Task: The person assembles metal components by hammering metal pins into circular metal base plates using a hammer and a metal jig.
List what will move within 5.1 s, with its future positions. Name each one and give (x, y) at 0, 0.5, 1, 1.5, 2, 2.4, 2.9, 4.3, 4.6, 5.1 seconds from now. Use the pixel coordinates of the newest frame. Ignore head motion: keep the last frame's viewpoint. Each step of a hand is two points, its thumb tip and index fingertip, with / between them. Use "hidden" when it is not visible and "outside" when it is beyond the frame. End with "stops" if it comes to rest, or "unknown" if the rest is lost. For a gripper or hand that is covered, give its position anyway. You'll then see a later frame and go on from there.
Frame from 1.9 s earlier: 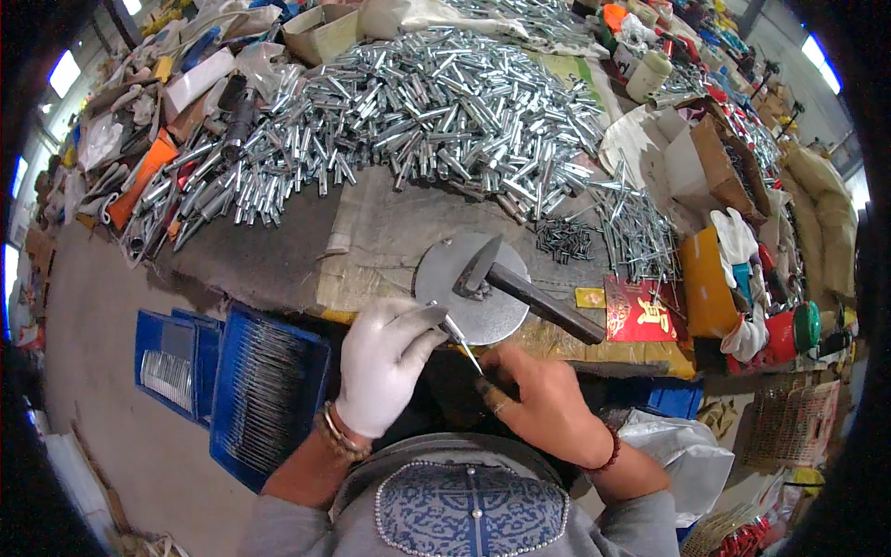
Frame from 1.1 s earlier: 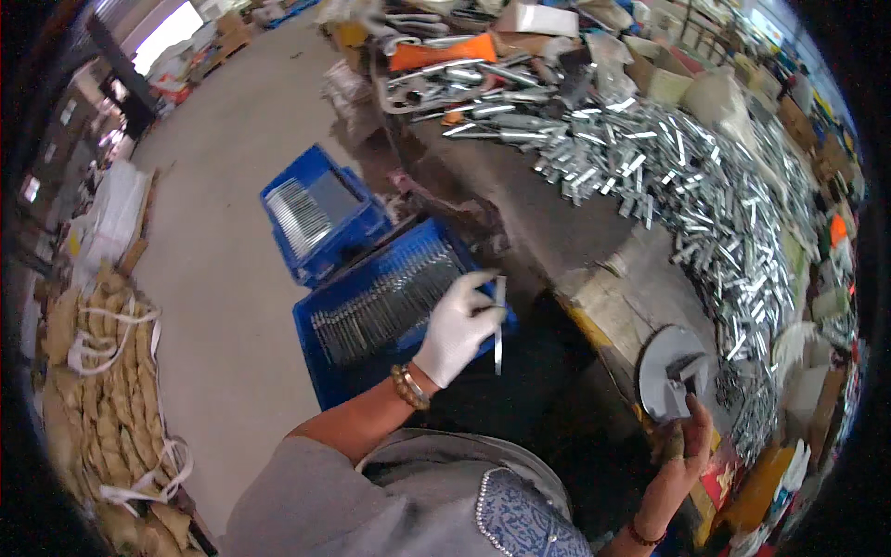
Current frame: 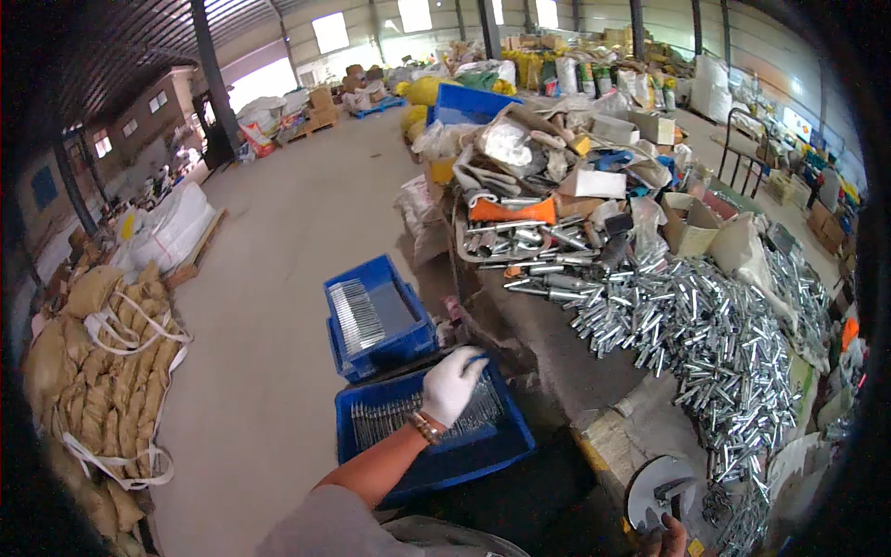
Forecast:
silver metal socket tube: hidden hidden hidden (657, 473) (629, 485) (633, 493) (632, 496) hidden (630, 498) hidden
thin metal rod: hidden hidden hidden hidden (721, 512) (641, 510) (643, 509) hidden (647, 511) hidden
left hand: (484, 362)/(477, 353) (639, 398)/(638, 382) (670, 390)/(683, 362) (652, 480)/(660, 467) (621, 489)/(631, 481) (620, 491)/(633, 483) (621, 494)/(631, 485) (622, 493)/(628, 490) (622, 498)/(630, 491) (611, 494)/(629, 485)
right hand: (657, 535)/(665, 518) (630, 536)/(641, 521) (629, 542)/(646, 522) (731, 521)/(745, 506) (714, 533)/(729, 522) (635, 541)/(651, 522) (643, 536)/(651, 522) (639, 512)/(664, 468) (637, 521)/(677, 471) (634, 506)/(654, 474)

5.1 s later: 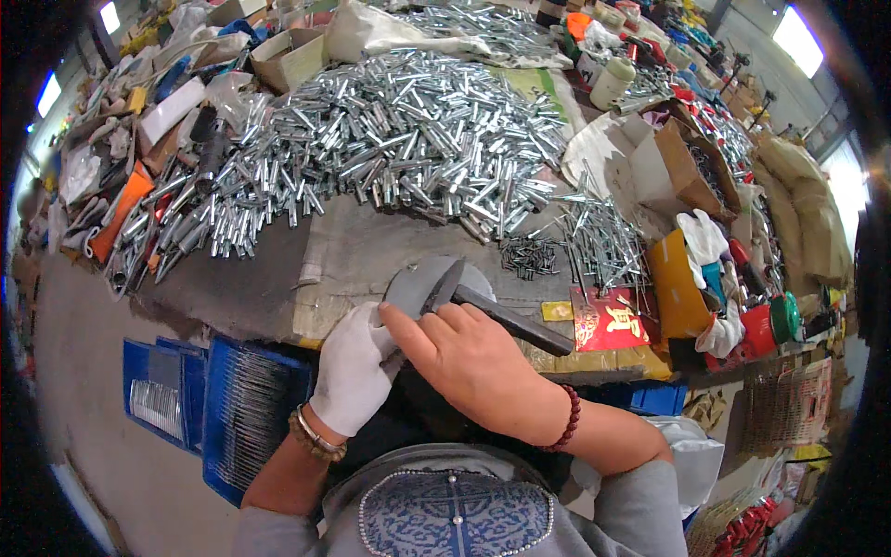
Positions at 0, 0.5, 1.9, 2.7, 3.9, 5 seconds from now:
hammer with dark handle: (497, 312) (497, 312) (465, 342) (479, 307) stops
silver metal socket tube: hidden hidden (420, 339) (423, 348) (256, 397) hidden
thin metal rod: hidden hidden (496, 333) (462, 350) (293, 422) hidden
left hand: (402, 351)/(407, 329) (401, 338)/(414, 321) (409, 351)/(408, 340) (413, 354)/(414, 338) (267, 404)/(248, 396) (271, 288)/(256, 263)
right hand: (420, 355)/(396, 314) (434, 354)/(402, 296) (522, 371)/(482, 338) (510, 342)/(489, 306) (514, 336)/(511, 302) (542, 282)/(536, 262)

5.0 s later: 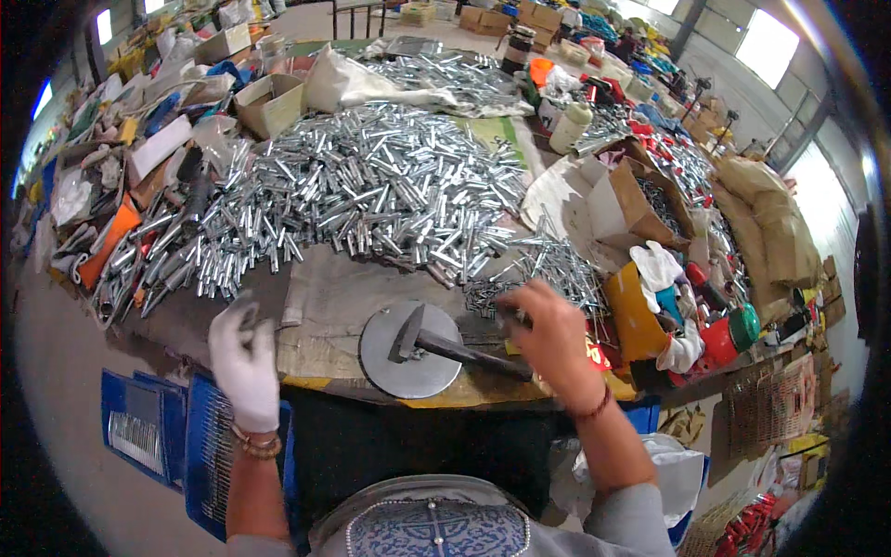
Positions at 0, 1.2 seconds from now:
left hand: (259, 325)/(246, 300) (411, 303)/(415, 289)
right hand: (509, 320)/(503, 302) (479, 395)/(468, 364)

